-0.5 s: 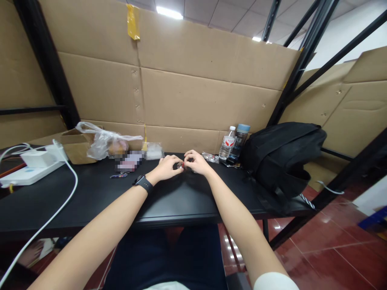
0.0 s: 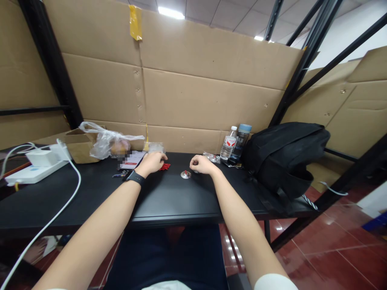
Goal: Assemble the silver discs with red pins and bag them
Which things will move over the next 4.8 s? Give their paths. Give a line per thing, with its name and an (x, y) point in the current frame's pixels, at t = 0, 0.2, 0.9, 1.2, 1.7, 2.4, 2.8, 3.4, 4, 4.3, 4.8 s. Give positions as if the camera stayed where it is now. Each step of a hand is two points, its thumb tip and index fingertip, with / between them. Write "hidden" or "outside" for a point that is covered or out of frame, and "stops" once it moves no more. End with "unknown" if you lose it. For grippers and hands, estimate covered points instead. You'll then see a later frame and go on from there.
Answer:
silver disc: (186, 175) (186, 175) (186, 175) (186, 175) (186, 175) (186, 175) (186, 175) (186, 175) (186, 175) (186, 175) (184, 159)
red pin: (186, 173) (186, 173) (186, 173) (186, 173) (186, 173) (186, 173) (186, 173) (186, 173) (186, 173) (186, 173) (186, 159)
silver disc: hidden hidden (196, 168) (193, 162) (184, 157) (180, 156) (181, 156) (182, 157) (182, 165) (181, 167) (181, 159)
red pin: hidden hidden (169, 165) (169, 166) (179, 157) (179, 155) (180, 155) (181, 155) (183, 164) (182, 164) (179, 159)
left hand: (163, 162)/(167, 161) (163, 165)/(165, 164) (166, 167)/(167, 168) (167, 164)/(167, 166) (179, 157)/(179, 158) (178, 156)/(179, 156) (178, 155)/(179, 155) (179, 154)/(181, 154) (182, 167)/(183, 165) (181, 165)/(181, 166) (179, 161)/(179, 162)
right hand: (192, 168)/(191, 168) (197, 170)/(194, 164) (199, 173)/(195, 166) (196, 169)/(192, 162) (184, 164)/(186, 154) (180, 162)/(183, 157) (180, 160)/(184, 158) (184, 158)/(184, 162) (186, 160)/(186, 163) (185, 165)/(185, 164) (187, 162)/(187, 162)

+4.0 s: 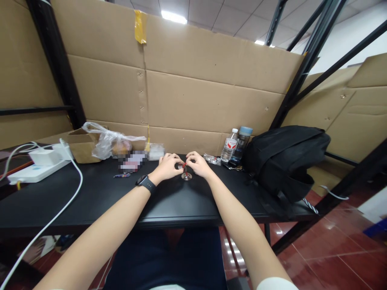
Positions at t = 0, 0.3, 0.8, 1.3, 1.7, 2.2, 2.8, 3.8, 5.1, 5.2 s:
silver disc: (186, 176) (186, 176) (185, 161) (184, 162) (186, 160) (193, 155) (194, 156) hidden hidden (185, 173)
red pin: (186, 175) (186, 175) (187, 161) (186, 162) (188, 160) hidden hidden hidden hidden hidden
silver disc: (183, 167) (182, 168) (182, 161) (182, 162) (185, 160) (192, 155) (193, 156) hidden hidden (184, 172)
red pin: (184, 165) (183, 165) (180, 161) (180, 162) (183, 160) (189, 156) hidden hidden hidden hidden
small clear plastic bag: hidden hidden hidden hidden hidden (159, 151) (192, 172) (183, 170) stops
left hand: (183, 168)/(184, 166) (182, 166)/(182, 167) (180, 162)/(180, 163) (181, 161)/(181, 162) (170, 162)/(172, 159) (159, 158)/(161, 157) (184, 180)/(189, 179) (178, 184)/(188, 184) (173, 179)/(181, 178) (174, 177)/(181, 172)
right hand: (187, 162)/(187, 165) (186, 166)/(185, 165) (188, 163)/(188, 163) (184, 162)/(184, 157) (185, 164)/(186, 155) (191, 159)/(192, 151) (192, 161)/(193, 152) (192, 183)/(193, 176) (186, 168)/(185, 165) (191, 167)/(188, 166)

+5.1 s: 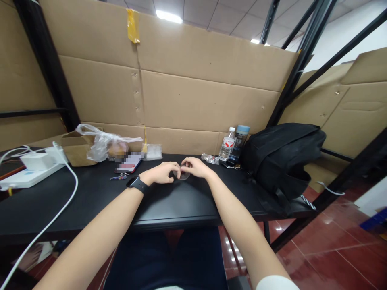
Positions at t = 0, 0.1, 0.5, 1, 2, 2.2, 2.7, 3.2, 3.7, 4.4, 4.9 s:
silver disc: hidden (183, 173) (181, 169) (180, 173) (187, 159) (197, 155) hidden hidden hidden hidden hidden
silver disc: hidden (182, 173) (181, 168) (180, 172) (186, 158) (196, 155) hidden hidden hidden hidden hidden
small clear plastic bag: (183, 173) (182, 173) (181, 168) (180, 171) (186, 159) (196, 155) (203, 158) hidden hidden hidden hidden
silver disc: hidden hidden hidden hidden hidden hidden hidden (195, 170) (195, 166) (195, 166) (183, 160)
red pin: hidden hidden hidden hidden hidden hidden hidden (165, 168) (167, 165) (175, 167) (178, 160)
left hand: (171, 179)/(179, 179) (171, 178)/(179, 173) (174, 168)/(174, 169) (176, 172)/(177, 171) (173, 163)/(175, 160) (171, 164)/(174, 162) (159, 163)/(163, 161) (163, 169)/(163, 170) (164, 165)/(165, 166) (173, 169)/(172, 168) (178, 161)/(178, 162)
right hand: (184, 168)/(183, 166) (189, 167)/(186, 166) (187, 170)/(187, 170) (187, 171)/(183, 171) (189, 160)/(191, 160) (199, 158)/(201, 156) (202, 162)/(202, 161) (197, 175)/(193, 166) (196, 171)/(194, 161) (197, 171)/(195, 164) (183, 168)/(184, 157)

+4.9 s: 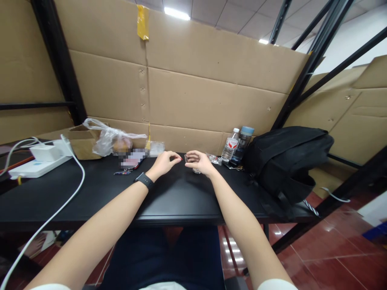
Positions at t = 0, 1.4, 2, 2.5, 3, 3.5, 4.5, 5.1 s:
silver disc: (186, 159) (184, 159) (187, 178) stops
red pin: (181, 159) (183, 158) (187, 176) stops
silver disc: hidden hidden hidden (197, 168) (196, 168) (183, 157) (183, 158) (184, 166)
red pin: hidden hidden hidden (170, 165) (176, 159) (182, 157) (183, 156) (185, 163)
left hand: (181, 159)/(181, 161) (182, 159)/(185, 156) (168, 157)/(172, 156) (168, 165)/(168, 166) (175, 160)/(175, 159) (182, 158)/(181, 158) (182, 157)/(183, 158) (185, 165)/(186, 163)
right hand: (186, 166)/(187, 156) (185, 162)/(186, 164) (189, 170)/(190, 171) (199, 174)/(196, 165) (198, 172)/(196, 166) (183, 162)/(186, 156) (185, 157)/(185, 159) (186, 160)/(186, 164)

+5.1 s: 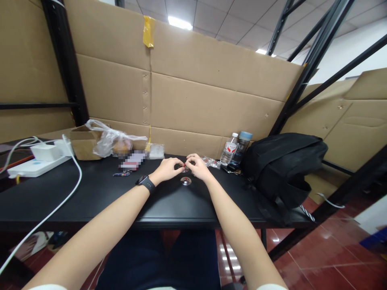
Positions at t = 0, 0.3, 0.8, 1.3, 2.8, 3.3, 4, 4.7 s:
silver disc: (186, 181) (186, 181) (187, 167) (185, 166) (195, 157) (193, 165) hidden hidden
red pin: (186, 180) (186, 180) (188, 166) (186, 166) hidden hidden hidden hidden
silver disc: (184, 168) (181, 170) (181, 164) (183, 166) (193, 157) (192, 165) hidden hidden
red pin: (184, 166) (182, 166) (179, 164) (181, 166) (190, 157) hidden hidden hidden
small clear plastic bag: hidden hidden hidden hidden (177, 154) (187, 174) (183, 172) (185, 177)
left hand: (184, 168)/(185, 166) (181, 167)/(182, 168) (178, 164)/(178, 166) (183, 165)/(183, 166) (170, 160)/(171, 160) (178, 184)/(182, 184) (178, 188)/(188, 187) (175, 186)/(185, 186)
right hand: (185, 163)/(186, 167) (185, 170)/(185, 168) (187, 168)/(188, 167) (185, 164)/(186, 162) (192, 160)/(194, 152) (191, 173)/(191, 165) (189, 185)/(191, 180) (185, 175)/(185, 166)

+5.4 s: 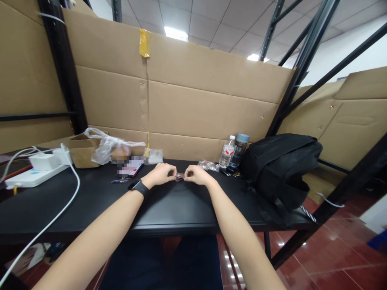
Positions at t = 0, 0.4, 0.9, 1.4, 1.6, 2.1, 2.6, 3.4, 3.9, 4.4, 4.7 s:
silver disc: (180, 177) (181, 172) (179, 177) (181, 171) (181, 169) (203, 161) hidden hidden hidden hidden hidden
silver disc: (179, 176) (180, 171) (178, 176) (180, 170) (181, 168) (202, 161) hidden hidden hidden hidden hidden
small clear plastic bag: (180, 176) (180, 171) (179, 176) (180, 171) (181, 169) (202, 161) hidden hidden hidden hidden hidden
silver disc: hidden hidden hidden hidden hidden hidden (195, 175) (184, 164) (180, 165) stops
red pin: hidden hidden hidden hidden hidden hidden (166, 172) (177, 164) stops
left hand: (175, 177)/(174, 177) (172, 175)/(175, 167) (173, 179)/(175, 177) (174, 170)/(176, 170) (175, 168)/(176, 168) (160, 170)/(163, 168) (166, 173)/(165, 173) (176, 166)/(176, 165) stops
right hand: (186, 180)/(186, 178) (189, 175)/(185, 169) (184, 178)/(181, 177) (183, 170)/(183, 170) (184, 172)/(185, 168) (205, 159)/(204, 158) (196, 181)/(193, 172) (185, 171)/(185, 159) (178, 171)/(181, 163) (179, 168)/(180, 166) (181, 167)/(181, 169)

